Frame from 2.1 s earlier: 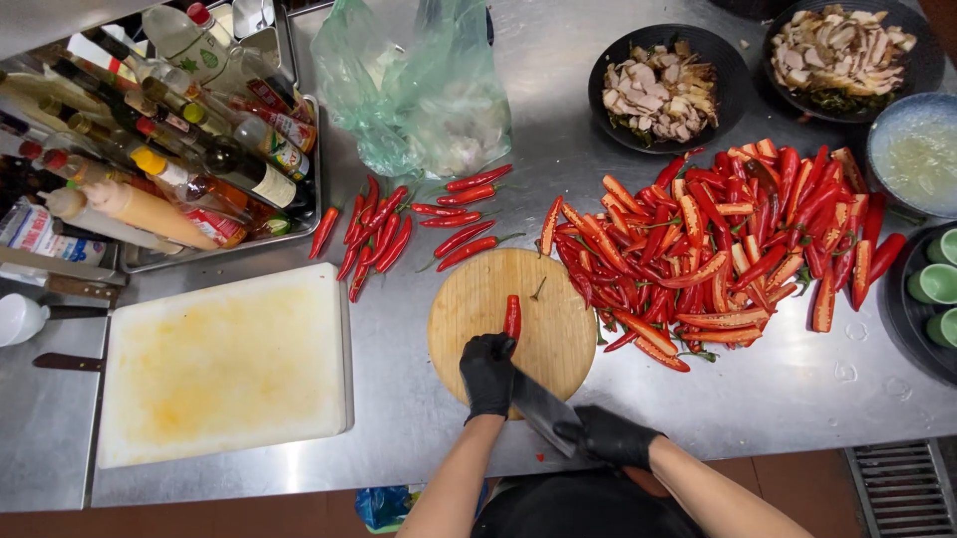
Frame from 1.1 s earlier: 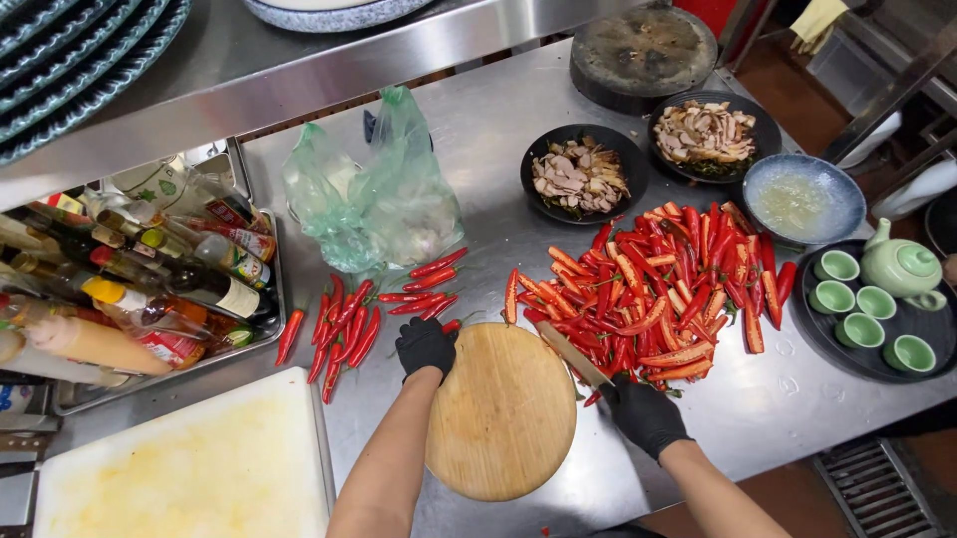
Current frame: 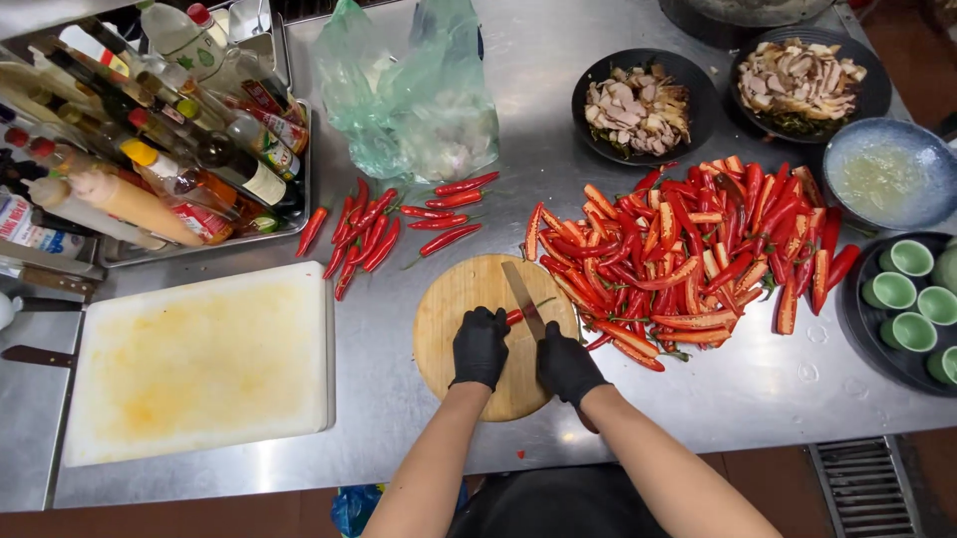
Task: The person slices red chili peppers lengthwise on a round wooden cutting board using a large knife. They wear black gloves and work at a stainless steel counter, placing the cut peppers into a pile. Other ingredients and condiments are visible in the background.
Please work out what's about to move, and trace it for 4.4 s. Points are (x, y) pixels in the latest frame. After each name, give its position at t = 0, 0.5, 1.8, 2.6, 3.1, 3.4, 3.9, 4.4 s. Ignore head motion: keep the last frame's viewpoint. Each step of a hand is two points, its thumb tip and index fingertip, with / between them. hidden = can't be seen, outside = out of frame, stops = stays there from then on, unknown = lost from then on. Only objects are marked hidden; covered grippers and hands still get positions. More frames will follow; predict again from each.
large kitchen knife: (526, 306) (541, 310) (546, 412) (577, 303) (566, 305) (569, 304) (512, 307) (524, 311)
red chili pepper: (455, 199) (455, 199) (455, 199) (467, 193) (434, 253) (487, 291) (504, 322) (490, 329)
left hand: (502, 329)/(503, 312) (509, 329)/(503, 313) (496, 327)/(492, 329) (480, 205)/(468, 176) (433, 257)/(431, 253) (489, 301)/(487, 276) (503, 329)/(501, 312) (490, 335)/(478, 312)
right hand: (541, 359)/(551, 329) (540, 325)/(546, 338) (565, 429)/(581, 442) (590, 339)/(592, 338) (577, 338)/(582, 359) (573, 338)/(576, 349) (534, 356)/(542, 330) (542, 327)/(545, 334)

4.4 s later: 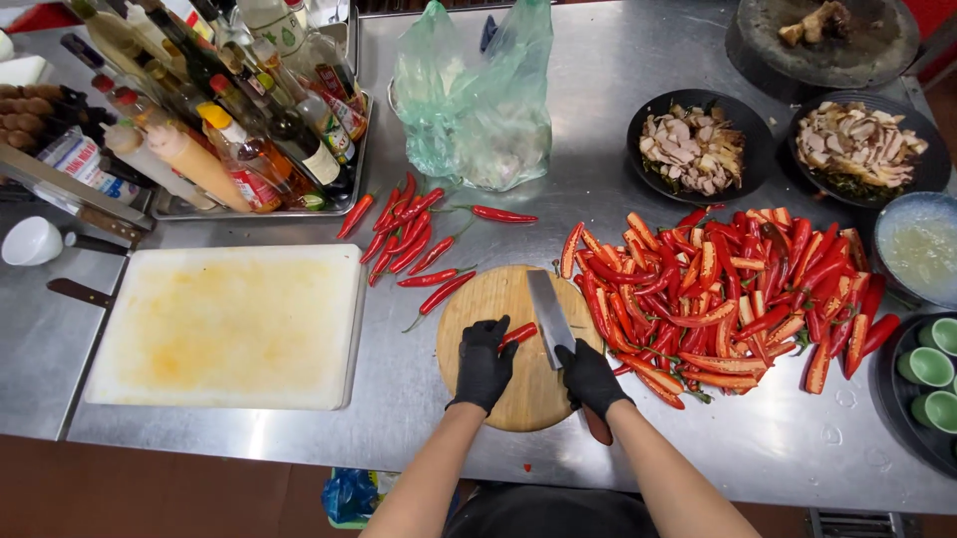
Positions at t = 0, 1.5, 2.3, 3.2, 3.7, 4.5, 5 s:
large kitchen knife: (553, 324) (527, 337) (558, 407) (596, 320) (547, 314) (561, 313) (548, 332)
red chili pepper: (428, 278) (428, 278) (428, 278) (519, 317) (536, 328) stops
left hand: (515, 343)/(507, 318) (500, 363)/(496, 353) (467, 310)/(469, 299) (506, 326)/(506, 324) (511, 336)/(505, 335) (513, 343)/(507, 342) (516, 340)/(515, 335)
right hand: (571, 344)/(569, 351) (533, 354)/(542, 371) (578, 428)/(580, 442) (605, 366)/(610, 370) (569, 339)/(584, 318) (562, 330)/(568, 343) (543, 352)/(553, 369)

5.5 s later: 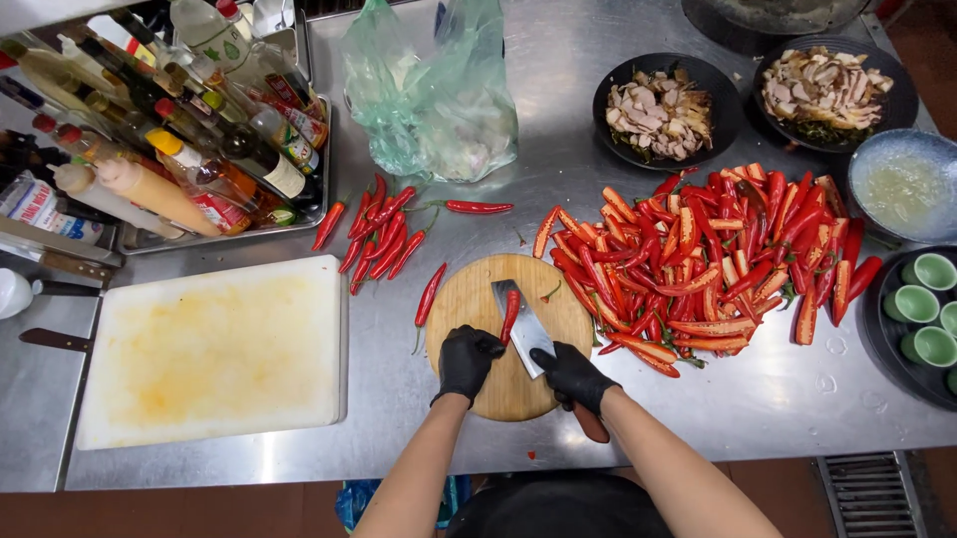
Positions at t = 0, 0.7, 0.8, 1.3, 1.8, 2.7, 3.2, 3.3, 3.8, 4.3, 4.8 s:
large kitchen knife: (525, 332) (510, 366) (484, 365) (590, 307) (534, 310) (530, 331) (532, 326) (526, 330) (538, 408) (486, 339) (614, 320)
red chili pepper: (429, 294) (434, 283) (436, 289) (498, 314) (510, 331) (509, 332) (510, 323) (507, 320) (502, 308) (510, 280) (510, 280)
bunch of whole red chilies: (380, 230) (380, 230) (380, 230) (380, 230) (380, 230) (380, 230) (380, 230) (380, 230) (380, 230) (385, 217) (403, 250)
left hand: (501, 344)/(497, 346) (439, 292)/(421, 273) (447, 297)/(434, 284) (505, 315)/(492, 304) (502, 344)/(499, 330) (502, 344)/(495, 337) (497, 349)/(498, 340) (496, 346)/(497, 342) (491, 329)/(498, 318) (386, 218)/(354, 210) (401, 220)/(388, 202)
right hand: (529, 352)/(537, 363) (536, 397)/(536, 399) (509, 387)/(519, 394) (604, 348)/(608, 360) (550, 355)/(563, 342) (530, 348)/(545, 358) (537, 340)/(546, 357) (529, 349)/(538, 365) (555, 427)/(570, 445) (507, 362)/(512, 379) (609, 355)/(618, 357)

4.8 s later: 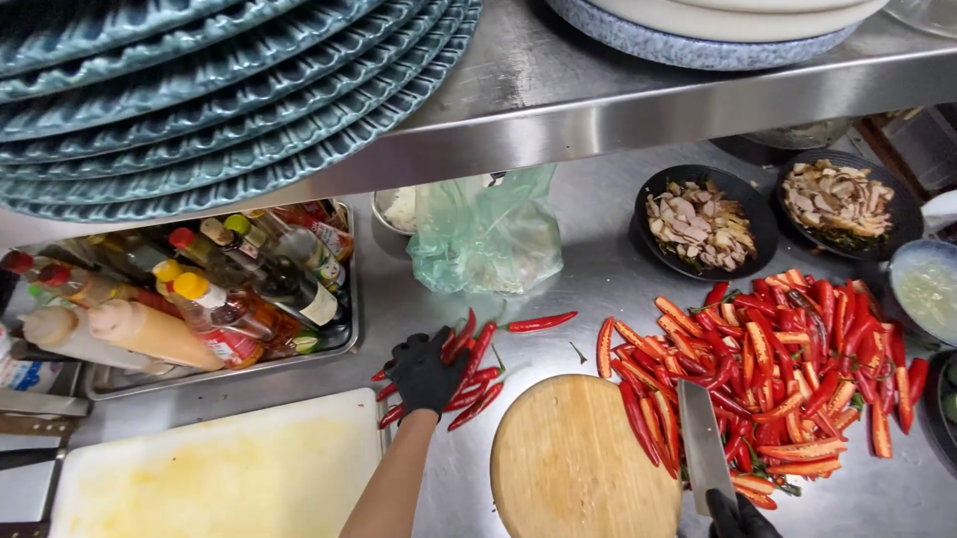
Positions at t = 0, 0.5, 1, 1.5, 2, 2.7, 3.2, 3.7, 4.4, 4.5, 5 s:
large kitchen knife: (704, 448) (634, 468) (694, 476) (636, 474) (644, 484) (647, 454) (631, 446) (616, 480) outside outside (701, 462)
red chili pepper: (541, 321) (593, 340) (606, 442) (587, 496) (572, 474) (584, 472) (583, 468) (585, 474) (630, 462) (630, 462) (664, 430)
bunch of whole red chilies: (452, 374) (488, 397) stops
left hand: (467, 353)/(447, 330) (588, 363)/(584, 334) (641, 452)/(621, 435) (610, 515)/(592, 501) (575, 503)/(562, 483) (573, 500)/(575, 491) (576, 496)/(569, 478) (588, 494)/(582, 484) (626, 478)/(618, 474) (589, 450)/(586, 448) (554, 391)/(537, 384)
right hand: (711, 494)/(715, 491) (667, 515)/(669, 525) (719, 510)/(708, 509) (682, 518)/(684, 515) (691, 522)/(683, 501) (662, 479)/(665, 490) (645, 468)/(643, 481) (634, 498)/(640, 513) outside outside (742, 504)/(726, 490)

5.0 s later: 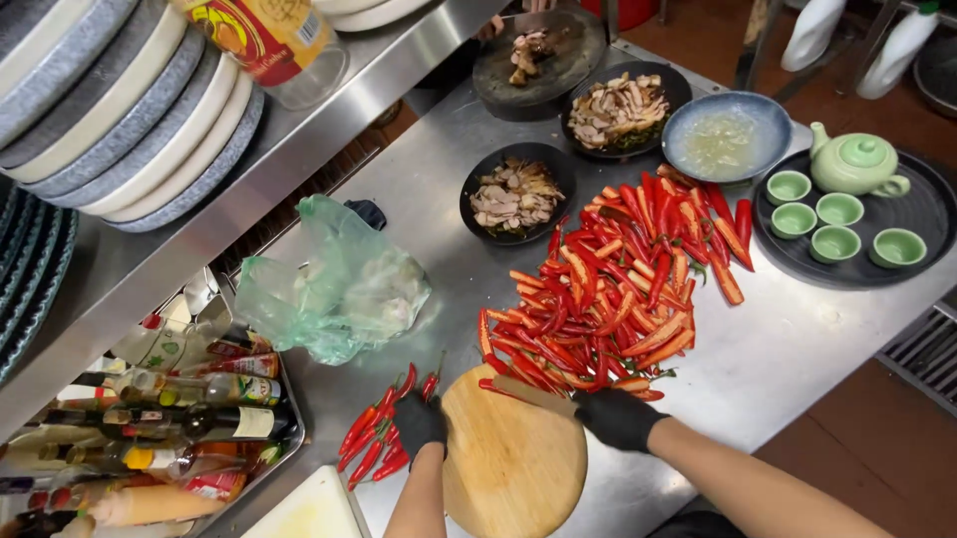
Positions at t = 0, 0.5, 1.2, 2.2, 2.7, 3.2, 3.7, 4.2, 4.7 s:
large kitchen knife: (538, 398) (542, 429) (530, 328) (494, 412) (504, 404) (503, 440) (507, 453) (559, 503) (490, 461)
red chili pepper: (428, 389) (426, 405) (480, 434) (485, 441) (488, 452) (485, 447) (477, 435) (467, 412) (467, 412)
left hand: (434, 398)/(422, 399) (429, 409)/(423, 407) (487, 439)/(478, 416) (496, 438)/(490, 433) (485, 475)/(485, 464) (488, 470)/(484, 461) (485, 473)/(483, 469) (472, 438)/(467, 420) (422, 478)/(419, 483)
right hand: (578, 415)/(573, 408) (580, 447)/(588, 445) (564, 354)/(566, 350) (539, 456)/(532, 419) (512, 421)/(531, 431) (515, 457)/(533, 465) (520, 465)/(538, 467) (580, 512)/(604, 518) (522, 465)/(533, 461)

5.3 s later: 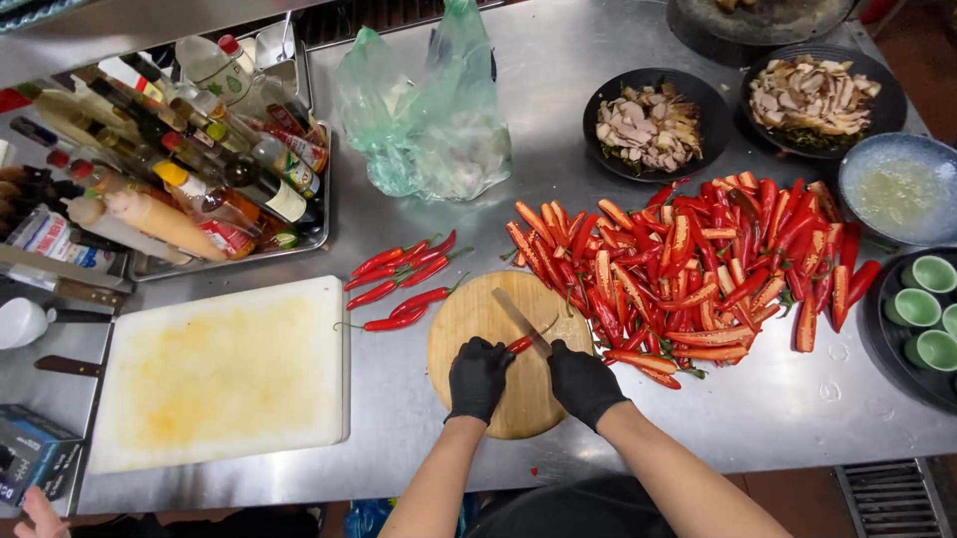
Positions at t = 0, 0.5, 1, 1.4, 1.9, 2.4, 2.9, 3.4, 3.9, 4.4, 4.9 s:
large kitchen knife: (525, 326) (525, 324) (540, 327) (528, 356) (532, 403) (481, 396) (579, 310) (521, 332) (509, 332) (526, 327) (512, 324)
red chili pepper: (516, 347) (516, 347) (512, 352) (510, 349) (506, 332) (503, 330) hidden hidden hidden hidden hidden
red chili pepper: (392, 321) (392, 321) (392, 321) (392, 321) (392, 321) (398, 323) (437, 315) (490, 343) stops
red chili pepper: (419, 300) (419, 300) (419, 300) (419, 300) (419, 300) (419, 300) (401, 307) (410, 303) stops
left hand: (513, 353)/(504, 346) (513, 353)/(502, 347) (501, 366)/(500, 355) (503, 364)/(498, 356) (498, 348)/(484, 353) (395, 343)/(387, 311) (449, 320)/(429, 295) (479, 361)/(481, 344) (476, 368)/(484, 354) (481, 366)/(484, 352) (484, 358)/(480, 350)
right hand: (554, 372)/(556, 345) (552, 374)/(558, 342) (543, 346)/(554, 363) (532, 376)/(541, 390) (542, 418)/(548, 430) (506, 420)/(508, 419) (595, 338)/(594, 352) (552, 364)/(560, 368) (534, 369)/(542, 349) (532, 345)/(535, 363) (514, 341)/(526, 359)

